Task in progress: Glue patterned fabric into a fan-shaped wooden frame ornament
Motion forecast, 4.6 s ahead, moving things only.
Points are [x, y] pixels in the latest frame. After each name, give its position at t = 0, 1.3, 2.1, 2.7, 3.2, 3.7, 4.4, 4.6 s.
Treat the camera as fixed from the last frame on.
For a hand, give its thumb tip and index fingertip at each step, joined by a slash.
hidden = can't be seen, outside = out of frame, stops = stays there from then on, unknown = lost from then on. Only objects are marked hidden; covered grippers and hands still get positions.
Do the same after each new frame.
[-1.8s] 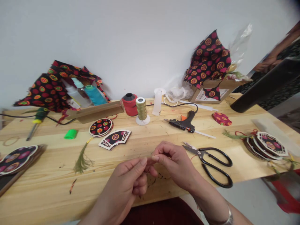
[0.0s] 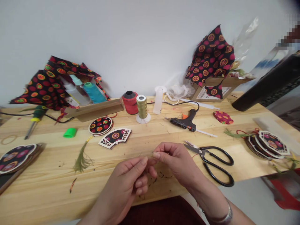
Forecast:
bundle of olive-green threads: [150, 159] [150, 155] [149, 161] [151, 159] [155, 159] [150, 166] [141, 169] [139, 168]
left hand: [152, 158]/[157, 163] [151, 159]/[150, 169] [150, 160]/[152, 168] [152, 161]/[151, 175] [150, 165]/[155, 172] [150, 176]/[154, 191] [146, 162]/[145, 173] [145, 159]/[145, 166]
right hand: [152, 153]/[155, 159] [159, 137]/[156, 141] [148, 158]/[148, 159] [153, 149]/[157, 156] [158, 145]/[162, 150] [151, 144]/[153, 150] [136, 204]/[141, 207] [136, 206]/[143, 213]

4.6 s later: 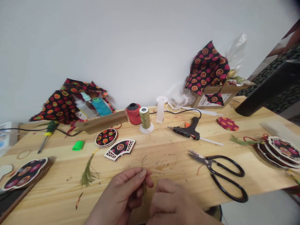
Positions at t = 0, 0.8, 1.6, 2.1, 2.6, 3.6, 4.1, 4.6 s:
black-handled scissors: [216, 169] [216, 169] [203, 161] [212, 169] [180, 200] [168, 192] [168, 200] [172, 208]
bundle of olive-green threads: [144, 181] [136, 205] [141, 199] [143, 198] [140, 188] [143, 185] [130, 189] [137, 170]
left hand: [150, 171]/[151, 179] [145, 169]/[146, 171] [147, 175]/[148, 180] [149, 174]/[147, 177] [145, 173]/[144, 180] [152, 179]/[151, 186] [137, 167]/[136, 168] [145, 171]/[142, 173]

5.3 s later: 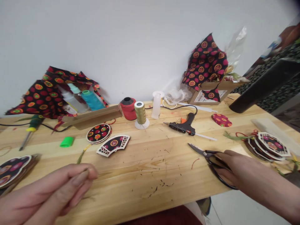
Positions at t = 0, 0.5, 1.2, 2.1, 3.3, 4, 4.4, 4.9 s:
bundle of olive-green threads: [120, 180] [110, 192] [125, 166] [135, 169] [143, 171] [146, 165] [145, 162] [147, 171]
right hand: [217, 164]/[218, 165] [160, 187]/[161, 193] [138, 162]/[142, 174] [138, 167]/[141, 179] [140, 168]/[147, 174] [143, 156]/[153, 166] [147, 150]/[145, 158] [144, 168]/[151, 171]

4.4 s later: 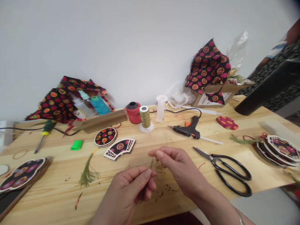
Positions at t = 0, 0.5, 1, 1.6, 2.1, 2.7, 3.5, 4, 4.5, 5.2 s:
black-handled scissors: [220, 166] [220, 166] [220, 166] [220, 166] [220, 166] [220, 166] [220, 166] [220, 166] [221, 164] [196, 185]
bundle of olive-green threads: [152, 164] [154, 173] [163, 164] [158, 172] [153, 195] [147, 188] [144, 188] [139, 203] [138, 210] [140, 210]
left hand: [156, 170]/[157, 182] [160, 173]/[161, 190] [155, 173]/[158, 183] [156, 183]/[159, 201] unknown
right hand: [154, 153]/[151, 161] [152, 170]/[158, 174] [173, 144]/[179, 152] [167, 145]/[168, 152] [156, 195]/[162, 214] outside outside outside [224, 171]/[219, 162] [198, 210]/[184, 184]

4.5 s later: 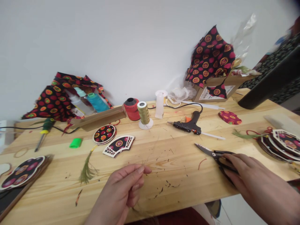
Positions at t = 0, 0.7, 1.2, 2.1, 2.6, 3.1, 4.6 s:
black-handled scissors: [222, 161] [195, 183] [171, 185] [171, 184] [206, 183] hidden [224, 160]
bundle of olive-green threads: [136, 208] [138, 208] [136, 188] [136, 199] [128, 202] [132, 211] [148, 180]
left hand: [146, 167]/[149, 172] [147, 167]/[149, 171] [146, 174]/[148, 180] [146, 174]/[151, 182] [132, 170]/[134, 170] [143, 172]/[145, 177] [152, 181]/[154, 185]
right hand: [225, 167]/[220, 158] [197, 207]/[183, 181] [174, 202]/[180, 202] [167, 204]/[176, 208] [215, 191]/[213, 191] unknown

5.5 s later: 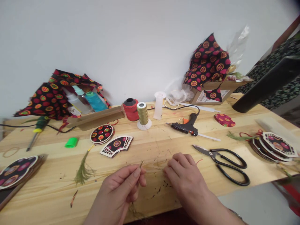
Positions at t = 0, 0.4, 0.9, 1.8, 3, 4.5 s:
bundle of olive-green threads: [137, 181] [145, 182] [142, 173] [144, 172] [146, 168] [127, 135]
left hand: [146, 168]/[146, 174] [153, 168]/[157, 167] [148, 158]/[151, 160] [154, 157]/[155, 160] [154, 159]/[154, 168] [128, 126]/[130, 118]
right hand: [166, 173]/[168, 179] [166, 163]/[165, 173] [164, 144]/[163, 149] [151, 158]/[154, 165] [149, 158]/[149, 154] [129, 135]/[105, 131]

